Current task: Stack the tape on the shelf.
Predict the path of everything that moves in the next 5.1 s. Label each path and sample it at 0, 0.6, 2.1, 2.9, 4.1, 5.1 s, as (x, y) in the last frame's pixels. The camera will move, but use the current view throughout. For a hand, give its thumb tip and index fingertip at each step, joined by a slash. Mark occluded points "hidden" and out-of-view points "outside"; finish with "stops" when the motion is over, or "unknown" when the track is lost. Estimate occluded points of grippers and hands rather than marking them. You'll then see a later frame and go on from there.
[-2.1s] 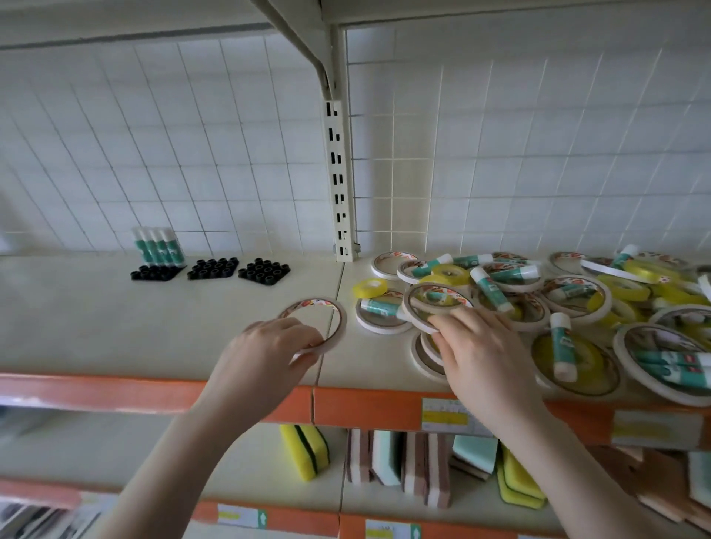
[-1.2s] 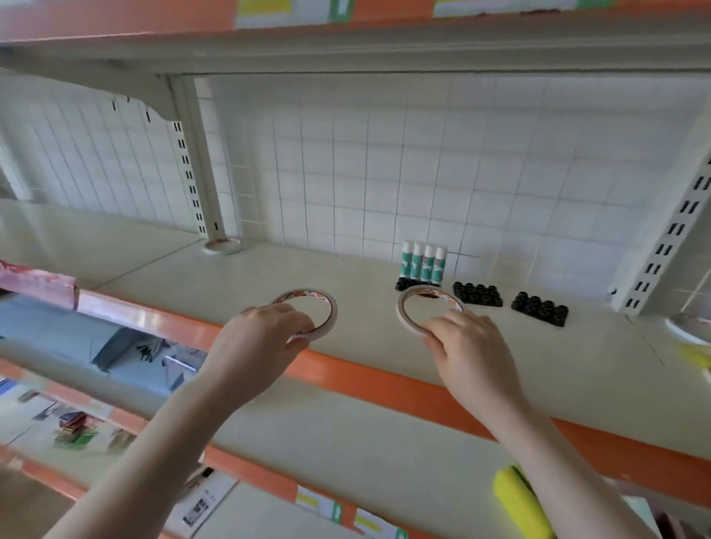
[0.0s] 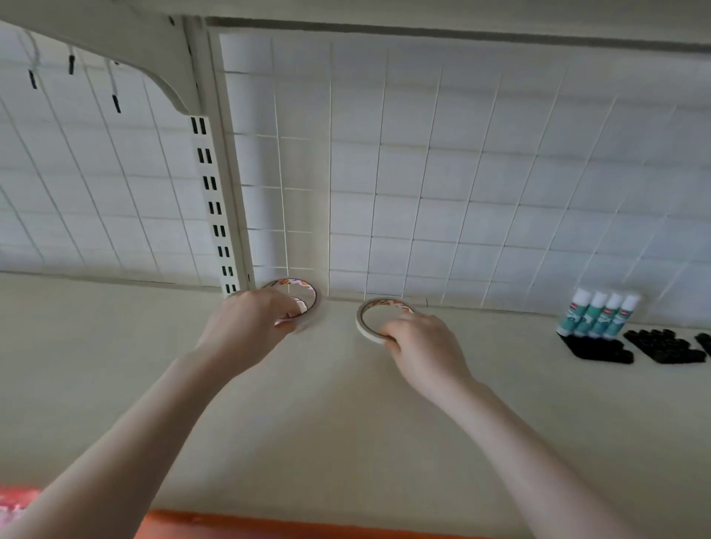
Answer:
white tape roll: (387, 320) (372, 322) stops
left hand: (296, 315)/(292, 319) (293, 314)/(274, 321) (285, 323)/(291, 324) (281, 317)/(289, 289) outside/(667, 481) outside
right hand: (390, 328)/(386, 332) (370, 329)/(370, 334) (381, 347)/(370, 348) (415, 308)/(407, 307) outside outside

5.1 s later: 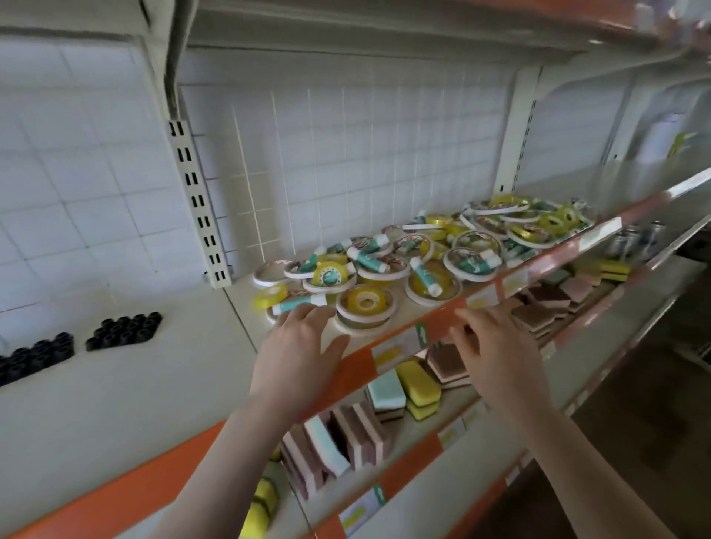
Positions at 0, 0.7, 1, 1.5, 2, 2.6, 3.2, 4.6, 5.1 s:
green and white glue stick: (425, 278) (425, 278) (428, 274) (435, 242) (437, 242) (420, 235) (214, 310) outside outside
green and white glue stick: (368, 261) (368, 261) (368, 261) (371, 264) (370, 261) (369, 234) (56, 373) outside outside
left hand: (344, 329)/(334, 300) (344, 273)/(330, 261) (338, 263)/(325, 253) (357, 241)/(346, 252) (359, 248)/(355, 251) (354, 231)/(356, 219) (47, 363)/(36, 344) outside outside
right hand: (456, 332)/(461, 318) (404, 256)/(405, 255) (408, 257)/(407, 258) (426, 230)/(419, 220) (427, 228)/(421, 220) (409, 226)/(405, 218) (209, 299)/(199, 284) outside outside

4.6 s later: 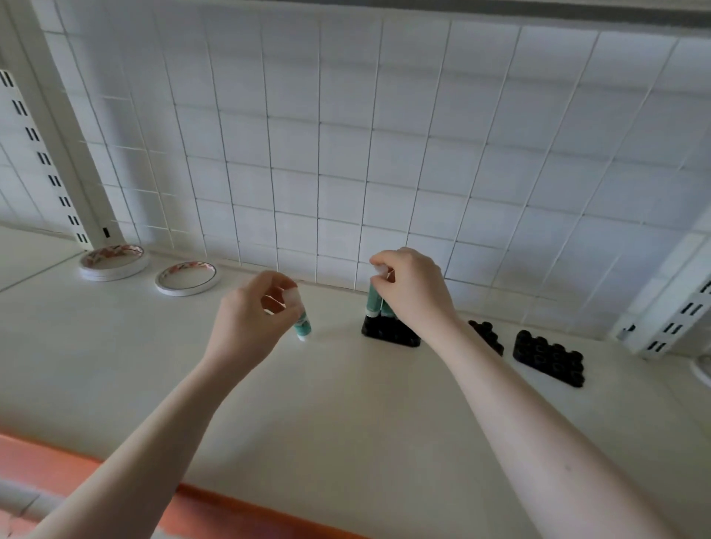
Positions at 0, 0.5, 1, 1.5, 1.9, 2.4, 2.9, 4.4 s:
green and white glue stick: (298, 315) (295, 315) (300, 314) (306, 311) (378, 273) (390, 295) (390, 300) (390, 302)
left hand: (297, 307)/(297, 294) (294, 310)/(291, 299) (298, 309)/(296, 297) (308, 303)/(307, 289) (381, 252)/(389, 245) (394, 278)/(400, 270) (392, 281)/(395, 280) (532, 447)/(518, 395)
right hand: (383, 272)/(371, 262) (386, 275)/(382, 277) (379, 279)/(383, 284) (388, 277)/(382, 265) (456, 312)/(458, 319) (469, 327)/(460, 325) (466, 329)/(456, 322) outside

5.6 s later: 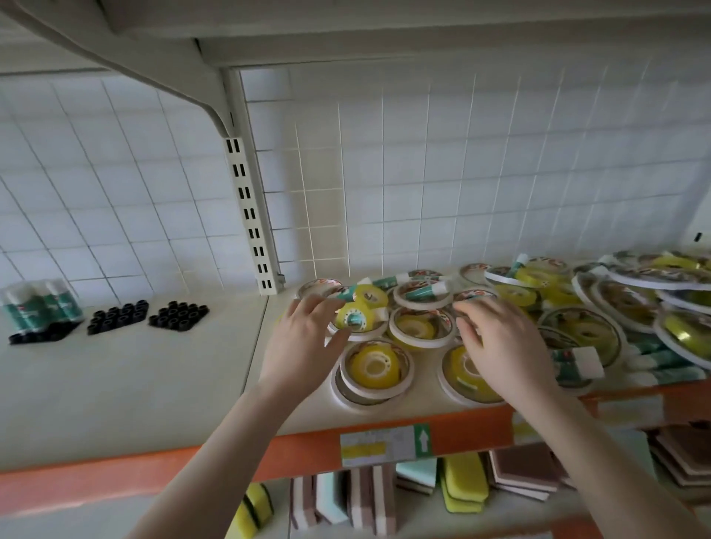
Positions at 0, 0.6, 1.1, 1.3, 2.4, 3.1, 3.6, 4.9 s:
white tape roll: (422, 295) (419, 293) (428, 287) (445, 283) (546, 279) (545, 293) (485, 283) (87, 313)
green and white glue stick: (427, 291) (427, 291) (427, 291) (427, 291) (444, 280) (444, 281) (388, 281) outside
left hand: (347, 326)/(344, 300) (333, 311)/(331, 286) (337, 309)/(335, 285) (346, 299)/(344, 278) (452, 299)/(461, 295) (442, 283)/(446, 275) (384, 274)/(386, 264) outside
right hand: (462, 322)/(460, 309) (425, 307)/(423, 294) (430, 307)/(435, 300) (451, 311)/(457, 307) (540, 305)/(548, 303) (538, 310)/(534, 305) (483, 319)/(481, 309) (121, 342)/(106, 339)

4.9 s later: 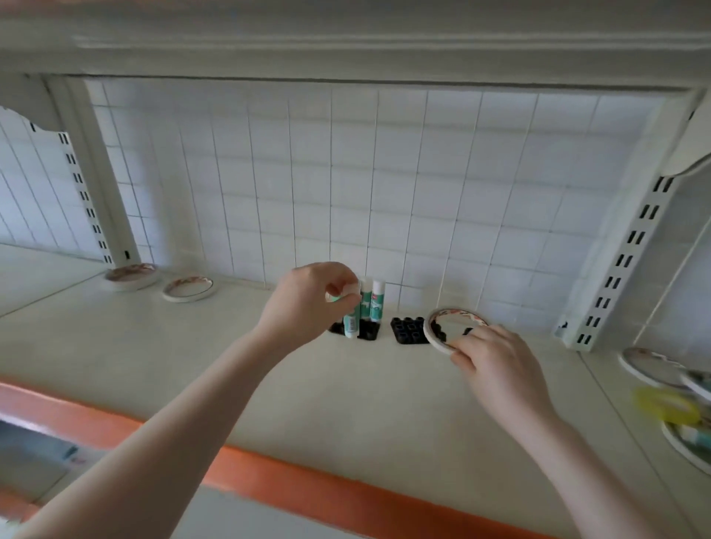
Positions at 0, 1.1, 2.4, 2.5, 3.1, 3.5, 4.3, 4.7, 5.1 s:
white tape roll: (457, 332) (442, 316) (444, 302) (439, 295) (301, 260) (202, 266) (189, 285) stops
left hand: (351, 294)/(354, 294) (367, 282)/(367, 286) (363, 283)/(370, 275) (356, 281)/(363, 268) (176, 307)/(180, 300) (110, 302)/(120, 302) (107, 297)/(119, 297) stops
right hand: (461, 368)/(462, 364) (440, 340)/(441, 341) (443, 338)/(446, 338) (440, 329)/(443, 330) (296, 280)/(297, 285) (190, 273)/(193, 280) (176, 294)/(182, 300) (175, 294)/(180, 300) (175, 293)/(186, 300)

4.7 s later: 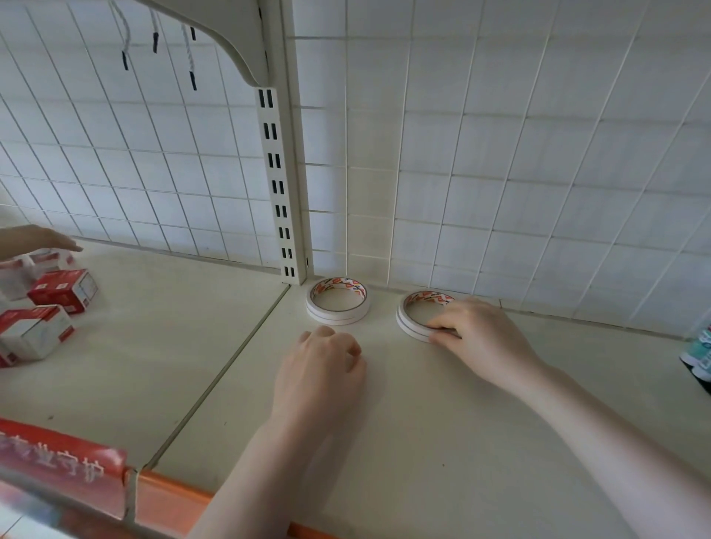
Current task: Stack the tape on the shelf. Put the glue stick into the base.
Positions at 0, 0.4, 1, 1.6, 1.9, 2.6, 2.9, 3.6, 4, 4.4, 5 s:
left hand: (357, 344)/(362, 341) (358, 345)/(364, 343) (358, 346)/(363, 346) (498, 389)/(486, 359) outside outside outside outside outside outside outside
right hand: (430, 331)/(439, 340) (427, 329)/(442, 338) (450, 316)/(448, 310) outside outside unknown

